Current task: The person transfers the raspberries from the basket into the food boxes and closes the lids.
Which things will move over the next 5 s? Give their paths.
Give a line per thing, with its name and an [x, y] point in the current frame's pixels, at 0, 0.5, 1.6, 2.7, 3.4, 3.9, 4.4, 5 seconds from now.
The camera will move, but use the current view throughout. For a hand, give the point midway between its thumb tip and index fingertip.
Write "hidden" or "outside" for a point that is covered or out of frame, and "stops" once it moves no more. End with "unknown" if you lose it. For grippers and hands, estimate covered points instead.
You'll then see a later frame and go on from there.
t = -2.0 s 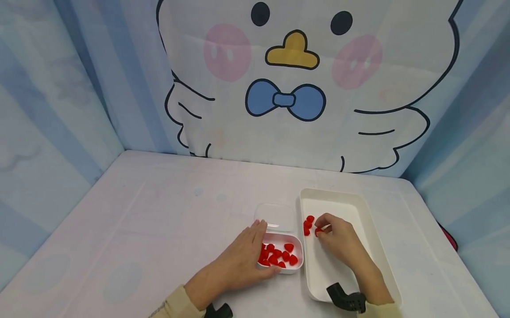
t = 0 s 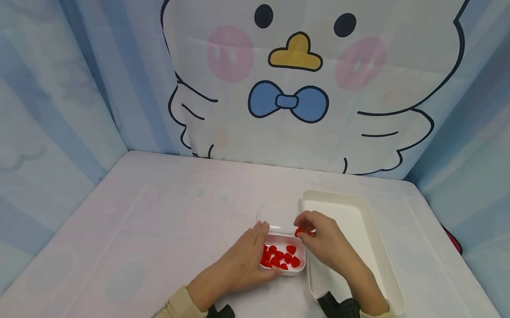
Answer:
red raspberry: [299, 233] [281, 243] hidden hidden hidden hidden hidden hidden
right hand: [298, 228] [281, 239] [280, 238] [314, 214] stops

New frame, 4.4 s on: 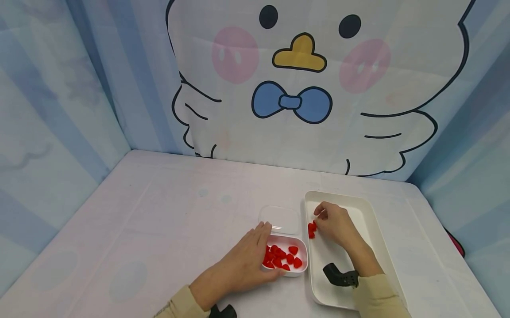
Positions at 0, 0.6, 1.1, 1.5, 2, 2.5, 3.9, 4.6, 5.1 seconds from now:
red raspberry: [316, 223] [316, 223] [316, 223] [310, 229] [298, 239] [290, 252] hidden hidden hidden
right hand: [317, 217] [317, 217] [315, 220] [310, 224] [297, 233] [290, 244] [315, 226] [312, 235] [312, 238]

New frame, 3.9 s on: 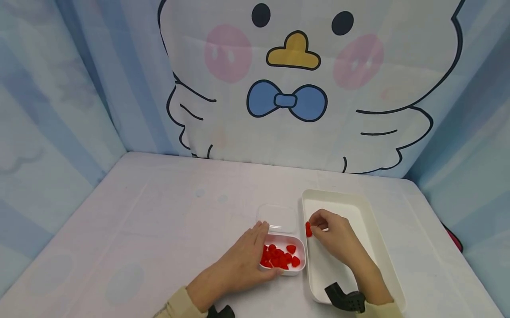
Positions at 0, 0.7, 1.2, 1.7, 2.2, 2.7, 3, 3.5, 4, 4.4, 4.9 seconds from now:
red raspberry: [309, 233] [308, 235] [308, 235] [309, 234] [311, 233] [305, 232] [297, 235] [284, 244] [279, 244] stops
right hand: [312, 225] [309, 234] [310, 237] [311, 235] [311, 230] [305, 230] [296, 233] [285, 241] [287, 239] [289, 237] [292, 233]

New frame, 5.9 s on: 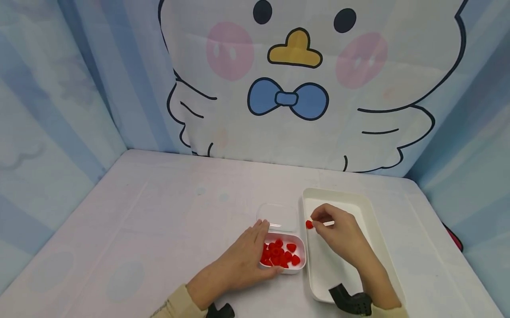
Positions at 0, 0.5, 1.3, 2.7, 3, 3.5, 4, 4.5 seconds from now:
red raspberry: [309, 224] [309, 224] [309, 224] [310, 236] [314, 232] [300, 235] [288, 244] [288, 244]
right hand: [314, 220] [314, 221] [308, 225] [311, 233] [314, 228] [299, 231] [292, 232] [288, 221]

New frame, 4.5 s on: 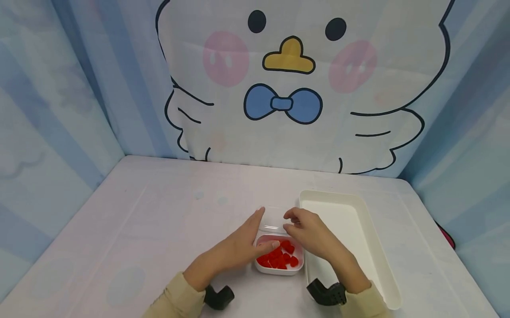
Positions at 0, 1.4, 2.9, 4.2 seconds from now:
clear plastic food box lid: [275, 219] [273, 219] [270, 211] [279, 246]
left hand: [273, 225] [262, 212] [256, 206] [259, 244]
right hand: [285, 222] [277, 219] [290, 200] [304, 248]

